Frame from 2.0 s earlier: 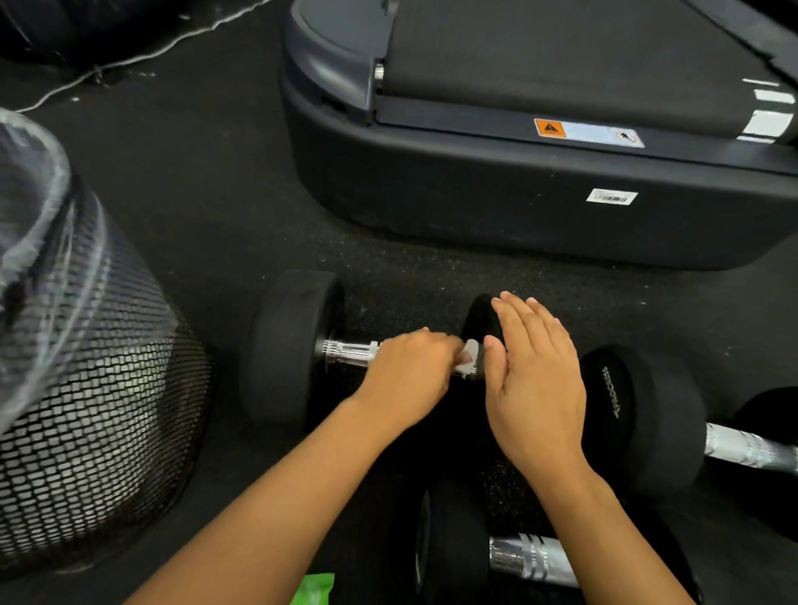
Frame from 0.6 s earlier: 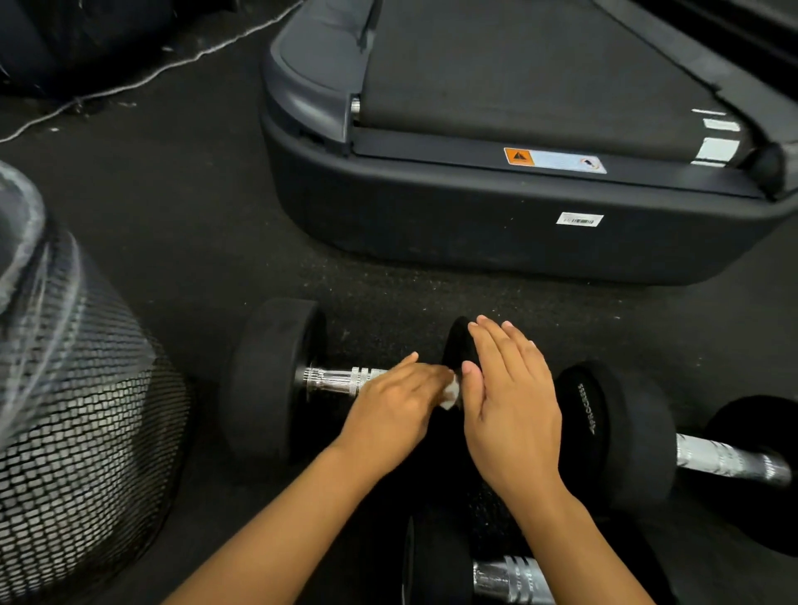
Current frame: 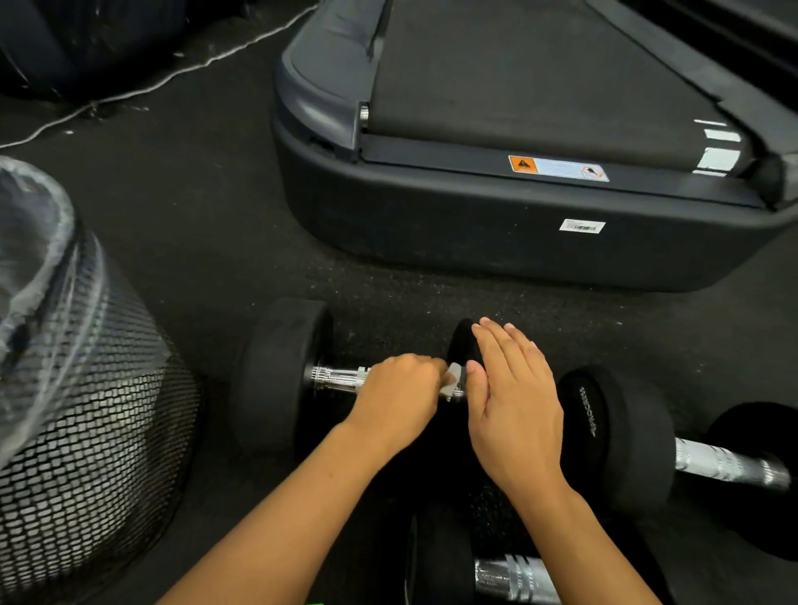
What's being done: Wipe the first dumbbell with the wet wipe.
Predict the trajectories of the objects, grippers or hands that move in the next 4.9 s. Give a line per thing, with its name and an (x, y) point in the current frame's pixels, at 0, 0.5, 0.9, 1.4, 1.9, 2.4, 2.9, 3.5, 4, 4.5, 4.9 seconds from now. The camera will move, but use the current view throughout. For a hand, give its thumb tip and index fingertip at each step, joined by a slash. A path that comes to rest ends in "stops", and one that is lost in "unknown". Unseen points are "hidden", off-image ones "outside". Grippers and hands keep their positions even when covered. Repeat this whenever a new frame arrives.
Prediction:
white wet wipe: (451, 378) (454, 379) (451, 400) (452, 388) (453, 377) (451, 402) (447, 389) (440, 398) (452, 393) (450, 384) (450, 393)
left hand: (446, 366)/(437, 374) (450, 372)/(450, 379) (437, 400)/(450, 380) (440, 391)/(445, 394) (450, 360)/(439, 366) (437, 401)/(450, 381) (429, 393)/(439, 390) (424, 398)/(436, 371) (435, 388)/(445, 379) (452, 370)/(447, 370) (448, 398)/(458, 373)

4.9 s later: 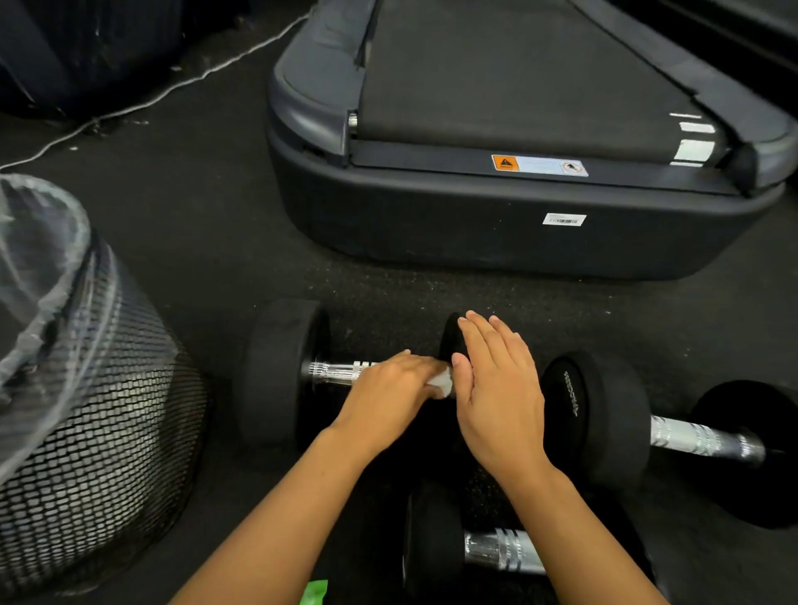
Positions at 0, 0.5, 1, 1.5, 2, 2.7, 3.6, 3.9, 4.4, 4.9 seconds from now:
white wet wipe: (440, 382) (371, 386) (382, 369) (337, 363) (332, 361) hidden (390, 367) (362, 363) (335, 359) (469, 498)
left hand: (438, 386)/(448, 363) (386, 412)/(380, 337) (312, 379)/(294, 311) (312, 385)/(294, 316) (313, 377)/(298, 311) (313, 377)/(298, 312) (314, 380)/(299, 315) (311, 380)/(298, 314) (310, 378)/(297, 314) (425, 496)/(426, 430)
right hand: (459, 351)/(462, 319) (387, 381)/(382, 381) (381, 393)/(382, 375) (336, 355)/(335, 367) (335, 352)/(330, 358) (401, 351)/(395, 346) (376, 426)/(371, 395) (350, 405)/(344, 385) (330, 400)/(326, 391) (484, 490)/(460, 482)

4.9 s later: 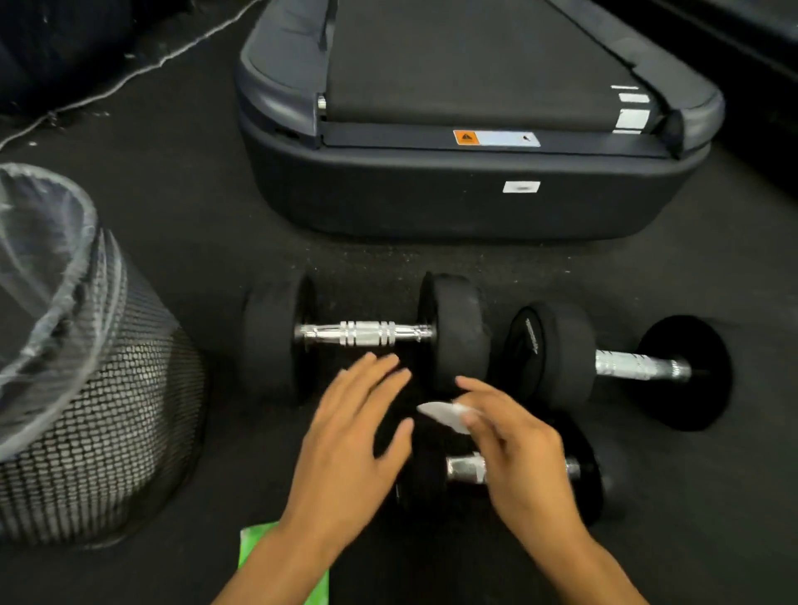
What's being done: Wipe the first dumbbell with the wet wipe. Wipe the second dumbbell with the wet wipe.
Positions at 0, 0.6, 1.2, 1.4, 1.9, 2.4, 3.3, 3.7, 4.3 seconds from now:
white wet wipe: (446, 415) (466, 461) (461, 464) (456, 459) (452, 459) (454, 457) (463, 471) (450, 465) (456, 460)
left hand: (411, 418)/(408, 368) (459, 509)/(438, 423) (462, 509)/(445, 422) (459, 510)/(450, 422) (457, 510)/(450, 421) (460, 503)/(451, 413) (459, 507)/(450, 415) (459, 512)/(449, 431) (452, 520)/(451, 434)
right hand: (458, 409)/(439, 404) (481, 496)/(463, 454) (475, 469)/(450, 459) (463, 454)/(457, 459) (452, 448)/(448, 456) (448, 443)/(446, 457) (476, 489)/(462, 463) (458, 482)/(450, 454) (474, 464)/(450, 443)

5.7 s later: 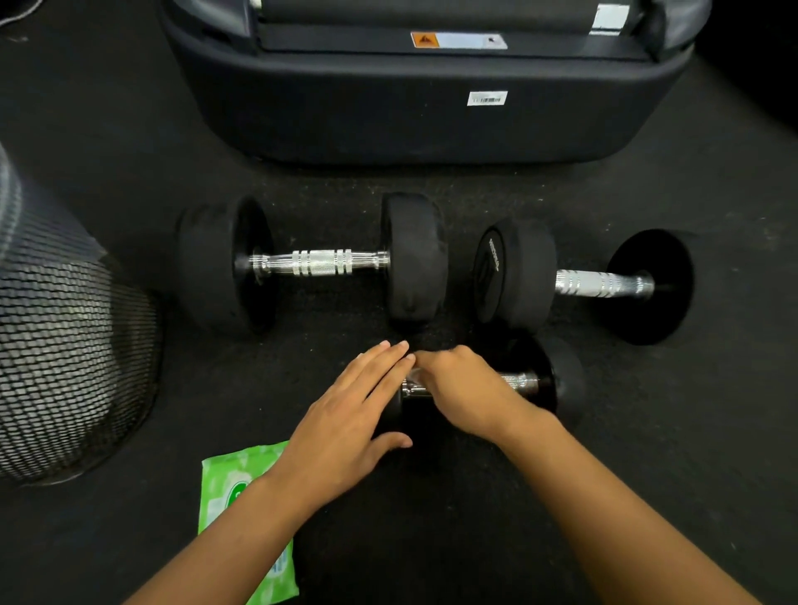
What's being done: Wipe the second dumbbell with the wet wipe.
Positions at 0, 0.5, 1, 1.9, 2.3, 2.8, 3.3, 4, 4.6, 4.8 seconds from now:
white wet wipe: (415, 374) (411, 391) (408, 390) (421, 374) (434, 369) (417, 380) (415, 389) (424, 383) (477, 387) (469, 384)
left hand: (412, 440)/(410, 349) (413, 441)/(411, 349) (412, 439)/(410, 348) (413, 436)/(415, 346) (411, 438)/(413, 348) (411, 438)/(413, 349) (411, 438)/(411, 348) (412, 439)/(410, 348) (490, 396)/(487, 351) (465, 408)/(467, 392)
right hand: (419, 371)/(406, 369) (424, 410)/(410, 379) (418, 405)/(408, 376) (417, 361)/(424, 378) (432, 362)/(435, 376) (429, 382)/(414, 377) (433, 402)/(415, 376) (453, 395)/(424, 372) (477, 394)/(505, 366) (502, 394)/(498, 364)

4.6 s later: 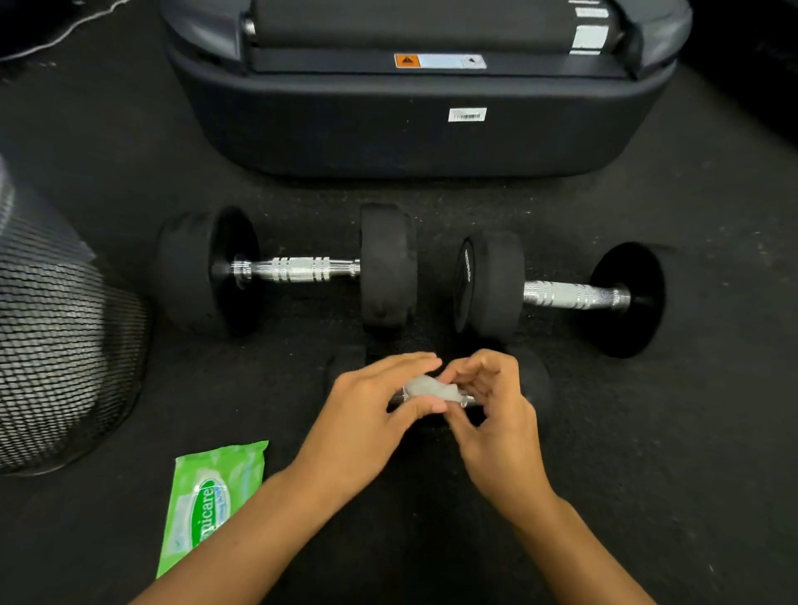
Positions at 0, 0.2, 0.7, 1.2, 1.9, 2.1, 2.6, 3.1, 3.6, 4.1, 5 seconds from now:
white wet wipe: (431, 390) (434, 390) (451, 397) (444, 391) (461, 395) (459, 394) (459, 390) (445, 385) (447, 377) (454, 383) (451, 397)
left hand: (443, 400)/(444, 355) (429, 414)/(434, 398) (432, 415)/(442, 384) (442, 386)/(441, 384) (450, 399)/(458, 380) (450, 408)/(461, 390) (442, 391)/(457, 378) (431, 410)/(438, 395) (444, 409)/(439, 403) (447, 384)/(447, 376) (427, 408)/(446, 383)
right hand: (436, 398)/(453, 369) (464, 400)/(455, 369) (494, 386)/(505, 342) (499, 390)/(505, 346) stops

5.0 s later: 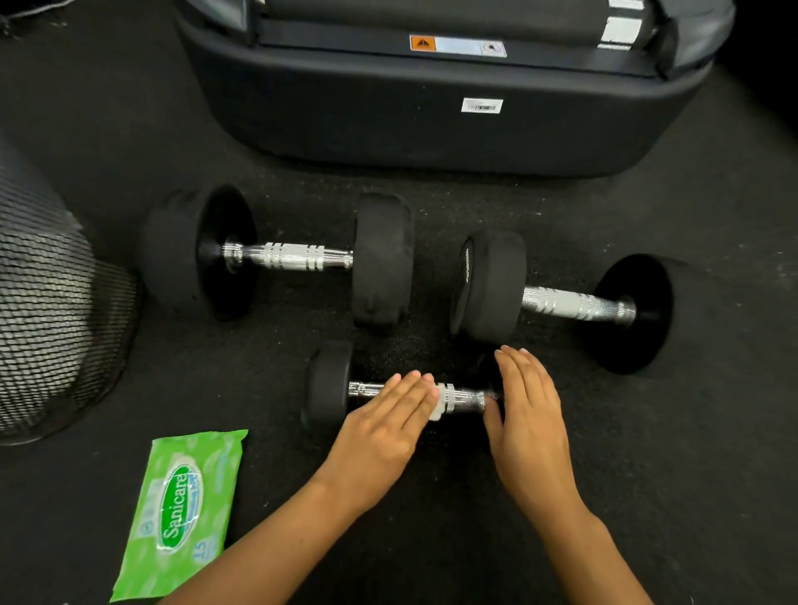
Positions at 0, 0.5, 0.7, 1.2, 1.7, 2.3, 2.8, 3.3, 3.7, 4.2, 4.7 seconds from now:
white wet wipe: (438, 402) (428, 390) (447, 397) (465, 390) (474, 386) (472, 407) (475, 388) (486, 392) (488, 398) (489, 398) (483, 391)
left hand: (412, 411)/(434, 387) (407, 419)/(422, 386) (427, 415)/(434, 386) (451, 389)/(467, 374) (479, 373)/(476, 384) (452, 408)/(468, 393) (479, 380)/(472, 385) (473, 402)/(468, 398) (489, 393)/(486, 389) (481, 395)/(483, 390) (486, 382)/(476, 385)

